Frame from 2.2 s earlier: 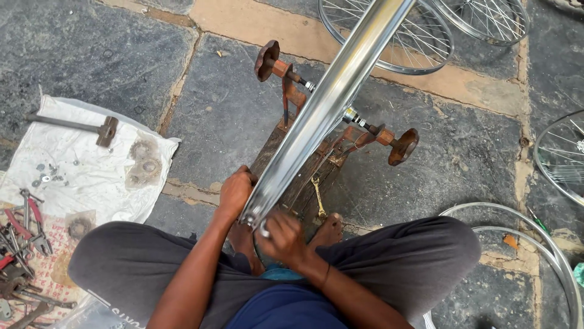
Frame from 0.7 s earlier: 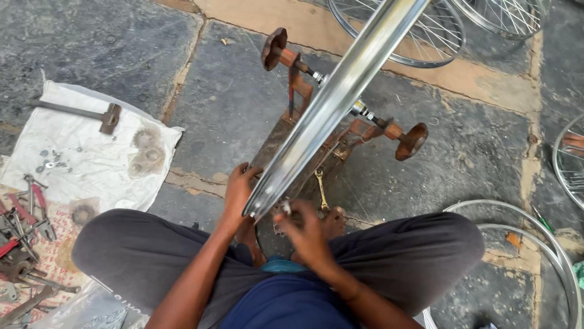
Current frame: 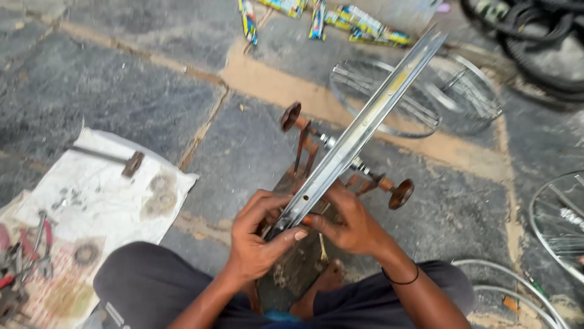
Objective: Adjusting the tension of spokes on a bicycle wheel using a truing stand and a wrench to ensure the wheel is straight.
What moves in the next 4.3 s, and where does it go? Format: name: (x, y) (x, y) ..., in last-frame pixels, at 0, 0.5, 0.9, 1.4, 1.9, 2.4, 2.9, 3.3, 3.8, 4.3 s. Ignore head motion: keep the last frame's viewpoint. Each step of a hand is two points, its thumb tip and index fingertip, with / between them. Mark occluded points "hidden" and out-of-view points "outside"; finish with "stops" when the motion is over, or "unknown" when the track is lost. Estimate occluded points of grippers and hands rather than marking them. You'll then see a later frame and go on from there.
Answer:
silver spoked bicycle wheel: (351, 144) (381, 147) (367, 132) (368, 138) (369, 145) (368, 130) (377, 128) (373, 128) (378, 128) (388, 121)
left hand: (303, 231)/(291, 196) (332, 221)/(333, 189) (328, 209)/(316, 173) (328, 212)/(314, 184) (327, 222)/(325, 191) (341, 191)/(329, 154) (339, 204)/(328, 172) (336, 204)/(325, 163) (340, 200)/(324, 172) (350, 194)/(332, 159)
right hand: (305, 221)/(299, 190) (322, 210)/(337, 196) (340, 188)/(348, 170) (328, 201)/(322, 171) (320, 216)/(333, 199) (353, 175)/(351, 145) (345, 181)/(330, 159) (327, 177)/(348, 169) (347, 180)/(339, 148) (334, 180)/(355, 156)

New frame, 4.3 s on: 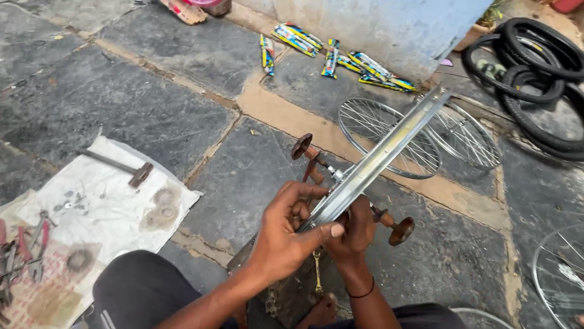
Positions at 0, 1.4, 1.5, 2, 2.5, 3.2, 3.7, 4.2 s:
silver spoked bicycle wheel: (374, 163) (346, 200) (346, 200) (346, 200) (343, 197) (355, 195) (330, 196) (344, 186)
small round metal spoke wrench: hidden (303, 279) (299, 277) (297, 274) (296, 271) (293, 274) (291, 275) hidden
left hand: (339, 229)/(324, 194) (270, 259)/(253, 258) (270, 258)/(253, 259) (254, 244)/(253, 235) (258, 297)/(255, 274) (338, 249)/(321, 208) (262, 293)/(259, 281) (280, 282)/(270, 247)
right hand: (325, 215)/(344, 193) (295, 274)/(305, 282) (290, 273)/(301, 273) (286, 270)/(296, 277) (287, 273)/(299, 284) (289, 274)/(297, 277) (282, 273)/(297, 289) (287, 267)/(293, 251)

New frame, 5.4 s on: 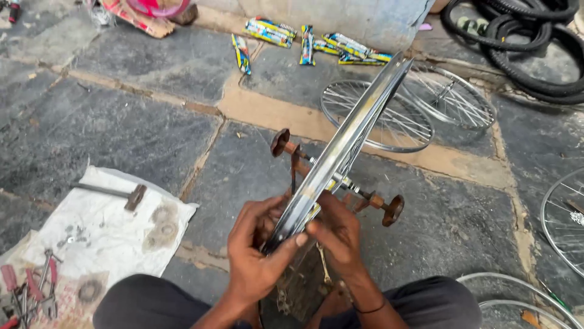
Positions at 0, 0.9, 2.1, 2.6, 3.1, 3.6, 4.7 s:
silver spoked bicycle wheel: (336, 157) (342, 161) (337, 169) (320, 174) (336, 180) (331, 183) (325, 182)
left hand: (300, 234)/(281, 198) (304, 246)/(294, 204) (314, 236)/(296, 186) (209, 261)/(222, 261) (262, 294)/(258, 272) (277, 290)/(270, 278) (281, 283)/(269, 274)
right hand: (314, 213)/(312, 184) (299, 242)/(312, 214) (314, 232)/(320, 212) (298, 263)/(318, 271) (299, 267)/(313, 280) (293, 263)/(312, 280) (288, 264)/(310, 281)

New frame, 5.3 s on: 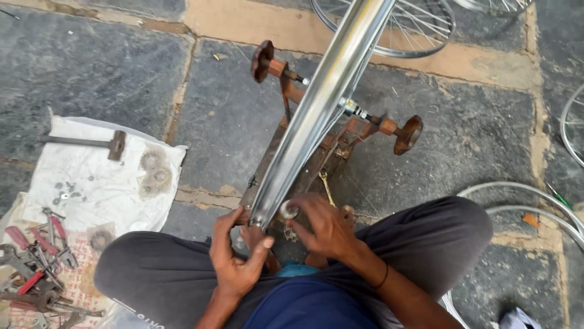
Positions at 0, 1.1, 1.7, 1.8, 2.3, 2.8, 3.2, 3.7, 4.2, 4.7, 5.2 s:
silver spoked bicycle wheel: (321, 97) (326, 97) (333, 110) (333, 110) (333, 110) (333, 110) (333, 110) (338, 111) (334, 98) (310, 100) (323, 91)
small round metal spoke wrench: (289, 210) hidden (337, 183) (333, 185) (314, 196) hidden hidden hidden hidden (281, 181) hidden
left hand: (267, 235)/(240, 208) (300, 177)/(268, 118) (265, 190)/(255, 191) (271, 193)/(258, 197) (274, 190)/(262, 191) (274, 189)/(264, 190) (243, 206)/(240, 195) (266, 233)/(257, 212) (254, 235)/(239, 217) (274, 212)/(246, 175) (278, 196)/(254, 157)
right hand: (290, 221)/(289, 203) (313, 150)/(316, 138) (337, 184)/(337, 186) (334, 190)/(335, 191) (311, 201)/(315, 200) (292, 211)/(290, 203) (294, 213)/(293, 205) (293, 212)/(290, 203) (288, 214)/(287, 202) (276, 199)/(250, 166) (268, 185)/(285, 165)

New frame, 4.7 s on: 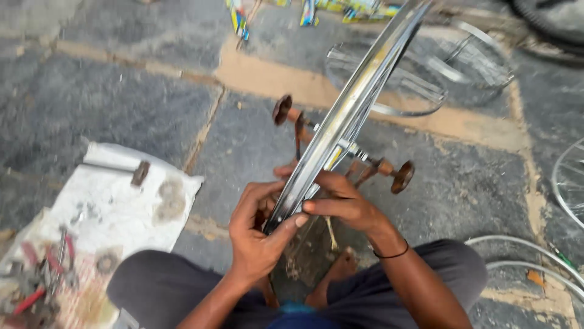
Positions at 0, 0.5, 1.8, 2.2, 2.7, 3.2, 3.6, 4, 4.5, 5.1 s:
silver spoked bicycle wheel: (336, 128) (348, 121) (346, 115) (344, 137) (340, 149) (336, 145) (332, 144) (347, 141) (346, 142) (330, 135)
small round metal spoke wrench: (311, 191) hidden hidden hidden hidden hidden hidden hidden hidden (320, 221)
left hand: (302, 220)/(280, 184) (309, 203)/(290, 168) (309, 193)/(290, 163) (321, 188)/(297, 143) (231, 227)/(244, 226) (285, 252)/(276, 236) (289, 250)/(282, 243) (283, 248)/(257, 222) (328, 216)/(303, 182) (285, 251)/(275, 242)
right hand: (306, 207)/(285, 176) (301, 192)/(317, 176) (293, 179)/(312, 160) (328, 180)/(326, 170) (307, 233)/(327, 242) (302, 226)/(326, 241) (300, 226)/(324, 242) (301, 227)/(323, 243) (303, 226)/(321, 239) (308, 227)/(324, 227)

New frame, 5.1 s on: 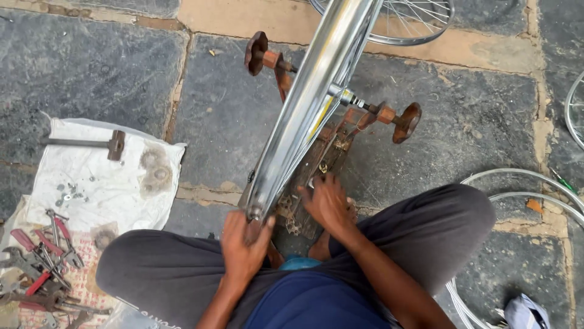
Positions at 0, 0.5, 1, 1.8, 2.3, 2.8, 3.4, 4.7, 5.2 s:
silver spoked bicycle wheel: (310, 90) (319, 91) (331, 66) (308, 101) (310, 102) (305, 98) (306, 97) (303, 87) (318, 80)
small round metal spoke wrench: (310, 184) hidden hidden hidden hidden hidden hidden (299, 193) hidden
left hand: (271, 220)/(259, 212) (283, 193)/(257, 160) (291, 169)/(264, 129) (208, 208)/(223, 207) (256, 227)/(253, 211) (266, 223)/(264, 215) (273, 224)/(265, 225) (263, 232)/(244, 213) (277, 201)/(254, 169)
right hand: (297, 191)/(314, 189) (285, 184)/(272, 151) (274, 155)/(291, 140) (299, 193)/(319, 200) (289, 196)/(314, 211) (289, 195)/(312, 209) (289, 195)/(312, 209) (297, 204)/(303, 193) (284, 185)/(282, 165)

